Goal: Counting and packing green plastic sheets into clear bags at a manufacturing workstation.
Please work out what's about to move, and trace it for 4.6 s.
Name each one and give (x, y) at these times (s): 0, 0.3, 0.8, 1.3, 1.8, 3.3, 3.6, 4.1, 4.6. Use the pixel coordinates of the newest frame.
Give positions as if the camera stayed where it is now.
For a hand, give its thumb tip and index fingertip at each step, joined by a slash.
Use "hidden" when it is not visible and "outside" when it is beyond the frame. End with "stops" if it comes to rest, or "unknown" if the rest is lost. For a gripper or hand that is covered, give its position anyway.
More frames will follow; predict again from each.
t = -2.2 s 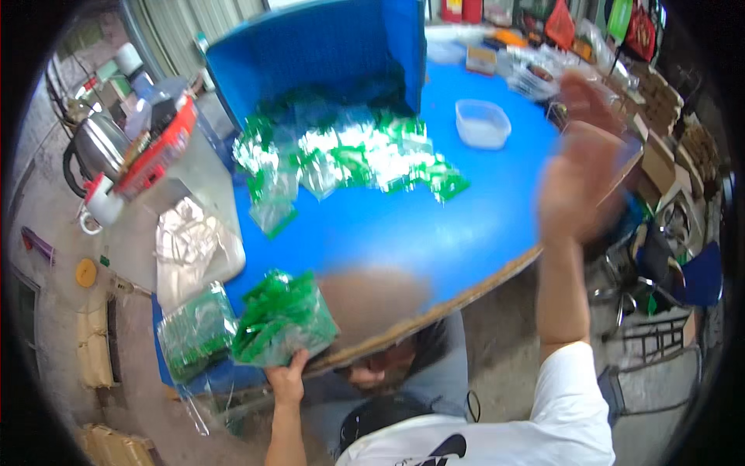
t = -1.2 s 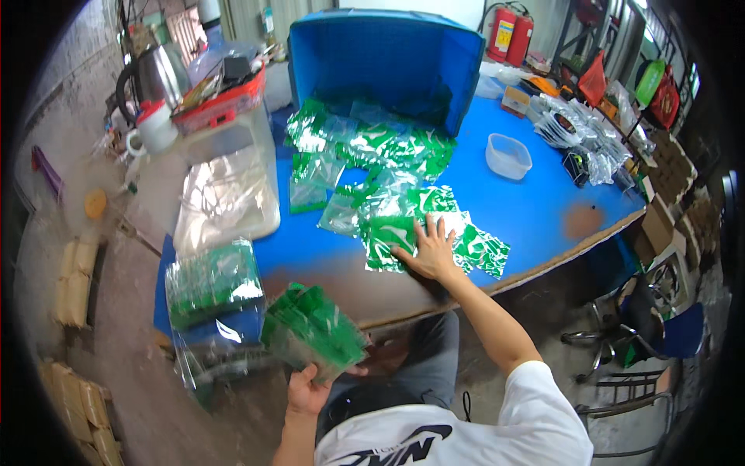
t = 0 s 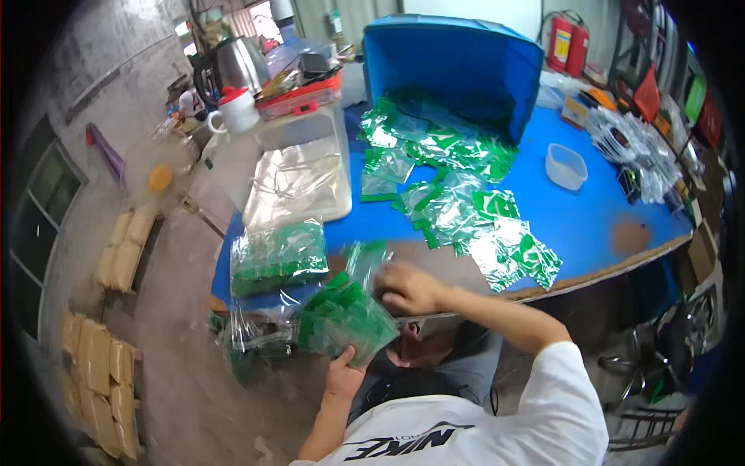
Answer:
thick stack of green plastic sheets: (346, 320) (359, 320) (365, 323) (371, 326) (353, 339) (366, 325) (364, 325) (394, 261) (375, 253)
left hand: (350, 348)/(349, 330) (358, 347)/(359, 329) (358, 349)/(362, 332) (370, 351)/(370, 333) (346, 367)/(347, 343) (360, 352)/(367, 334) (367, 348)/(368, 330) (391, 295)/(379, 259) (384, 291)/(366, 242)
right hand: (386, 300)/(377, 281) (421, 249)/(438, 224) (399, 225)/(403, 211) (403, 239)/(409, 230) (404, 300)/(393, 290) (406, 289)/(393, 273) (394, 299)/(389, 285) (398, 291)/(417, 219) (389, 291)/(398, 236)

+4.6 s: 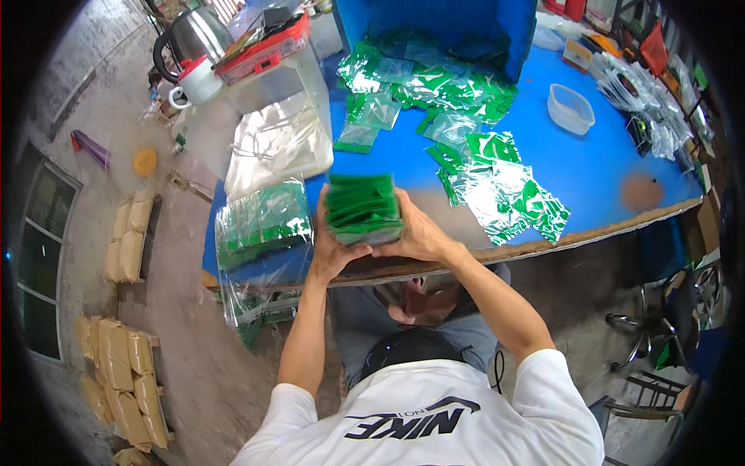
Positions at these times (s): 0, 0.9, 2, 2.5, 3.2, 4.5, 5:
thick stack of green plastic sheets: (362, 209) (367, 219) (349, 240) (372, 236) (377, 215) (397, 233) (400, 210)
left hand: (374, 250)/(352, 197) (383, 251)/(374, 218) (336, 267)/(348, 237) (344, 261)/(344, 226) (375, 245)/(335, 188) (363, 200)/(361, 222) (275, 292)/(261, 259)
right hand: (380, 249)/(387, 188) (379, 254)/(380, 191) (398, 223)/(375, 250) (381, 263)/(389, 214) (393, 253)/(413, 182) (396, 255)/(409, 204) (411, 236)/(435, 183)

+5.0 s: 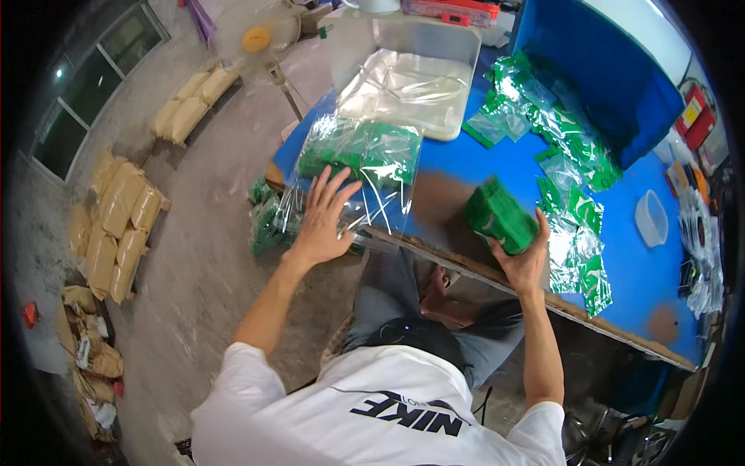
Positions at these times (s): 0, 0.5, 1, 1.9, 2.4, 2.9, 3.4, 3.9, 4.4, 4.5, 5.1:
thick stack of green plastic sheets: (501, 216) (512, 215) (469, 246) (431, 209) (412, 192) (440, 206) hidden hidden hidden hidden hidden
clear bag filled with green sheets: (359, 155) (364, 157) (385, 169) (382, 169) (396, 193) (426, 203) (446, 208) (450, 212) (463, 201) stops
left hand: (348, 219)/(358, 182) (363, 211)/(366, 204) (416, 205)/(415, 195) (466, 192)/(461, 188) (363, 143)/(379, 145) (400, 167)/(412, 156) (433, 184)/(435, 161) (458, 203)/(474, 171) (394, 241)/(376, 203) (402, 263)/(386, 231) (387, 279)/(376, 253)
right hand: (494, 243)/(542, 213) (506, 233)/(551, 207) (472, 260)/(509, 224) (438, 182)/(440, 179) (423, 176)/(440, 179) (462, 192)/(484, 187) (459, 240)/(496, 215) (440, 280)/(453, 264) (426, 260)/(433, 239) (419, 251)/(423, 228) (406, 273)/(403, 254)

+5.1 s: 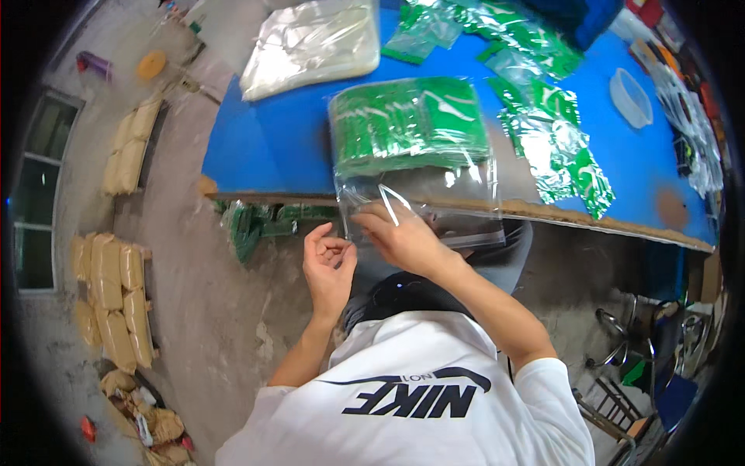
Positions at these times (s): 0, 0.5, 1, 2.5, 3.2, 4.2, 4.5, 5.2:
clear bag filled with green sheets: (409, 128) (406, 133) (418, 124) (397, 121) (388, 118) (387, 182) (373, 182) (386, 195)
thin adhesive backing strip: hidden (358, 255) (546, 308) hidden hidden hidden hidden hidden
left hand: (354, 248)/(332, 226) (343, 223)/(321, 193) (378, 139)/(366, 104) (247, 53)/(262, 53) (268, 55)/(279, 58) (300, 186)/(305, 210) (293, 192)/(299, 213) (310, 211)/(302, 200)
right hand: (370, 235)/(358, 217) (370, 263)/(372, 256) (552, 326)/(559, 324) (520, 43)/(514, 47) (492, 38)/(488, 43) (471, 174)/(477, 190) (366, 160)/(384, 123) (430, 162)/(484, 133)

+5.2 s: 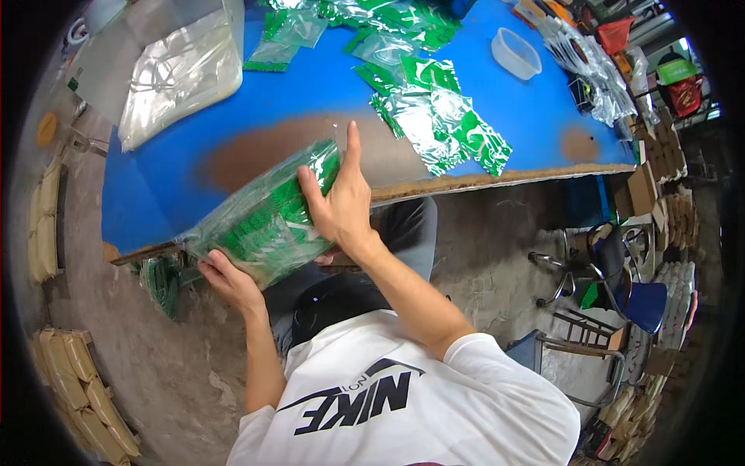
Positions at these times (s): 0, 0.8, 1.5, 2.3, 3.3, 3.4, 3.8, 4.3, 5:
clear bag filled with green sheets: (268, 217) (193, 309) hidden hidden (192, 300) stops
thin stack of green plastic sheets: hidden hidden (311, 210) (270, 218) (281, 168) (301, 143) (307, 153) (269, 216) (299, 205)
large bunch of loose green sheets: (436, 116) (426, 121) (372, 115) (384, 117) hidden hidden hidden hidden hidden
small bunch of loose green sheets: hidden hidden hidden (402, 65) (402, 65) (402, 65) (402, 65) (370, 85) (320, 70)
left hand: (206, 252)/(198, 242) (187, 333)/(193, 314) (288, 234)/(310, 232) (268, 239)/(272, 229) (270, 198)/(251, 168) (284, 185)/(249, 134) (318, 176)/(310, 145) (279, 235)/(272, 214) (307, 233)/(320, 208)
right hand: (303, 171)/(353, 126) (411, 151)/(425, 116) (346, 230)/(316, 214) (342, 186)/(355, 162) (312, 188)/(318, 146) (315, 170)/(322, 123) (324, 176)/(330, 133) (341, 98)/(363, 68) (343, 192)/(343, 189)

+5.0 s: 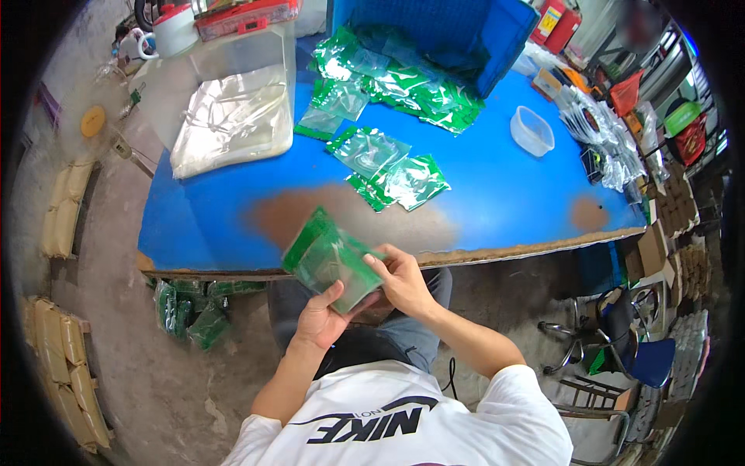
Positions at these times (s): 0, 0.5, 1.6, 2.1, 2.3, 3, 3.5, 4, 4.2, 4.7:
thin stack of green plastic sheets: (333, 261) (297, 291) (281, 284) (305, 291) (341, 300) (294, 271) (304, 301) (296, 292) (302, 287) (283, 284)
bunch of loose green and clear sheets: (332, 107) (332, 107) (332, 107) (332, 107) (332, 107) (332, 107) (333, 111) (342, 151) (364, 179) (393, 185)
left hand: (338, 285)/(350, 266) (304, 313)/(298, 291) (286, 309)/(271, 283) (303, 316)/(298, 286) (329, 319)/(328, 298) (292, 291)/(292, 273) (300, 324)/(296, 303) (292, 319)/(295, 294) (302, 312)/(301, 288) (288, 303)/(285, 284)
right hand: (372, 254)/(372, 252) (372, 267)/(368, 241) (363, 264)/(360, 217) (355, 271)/(352, 266) (357, 264)/(350, 254) (339, 291)/(325, 258) (334, 117)/(330, 75) (322, 159)/(345, 124) (335, 185)/(373, 152) (320, 256)/(310, 231)

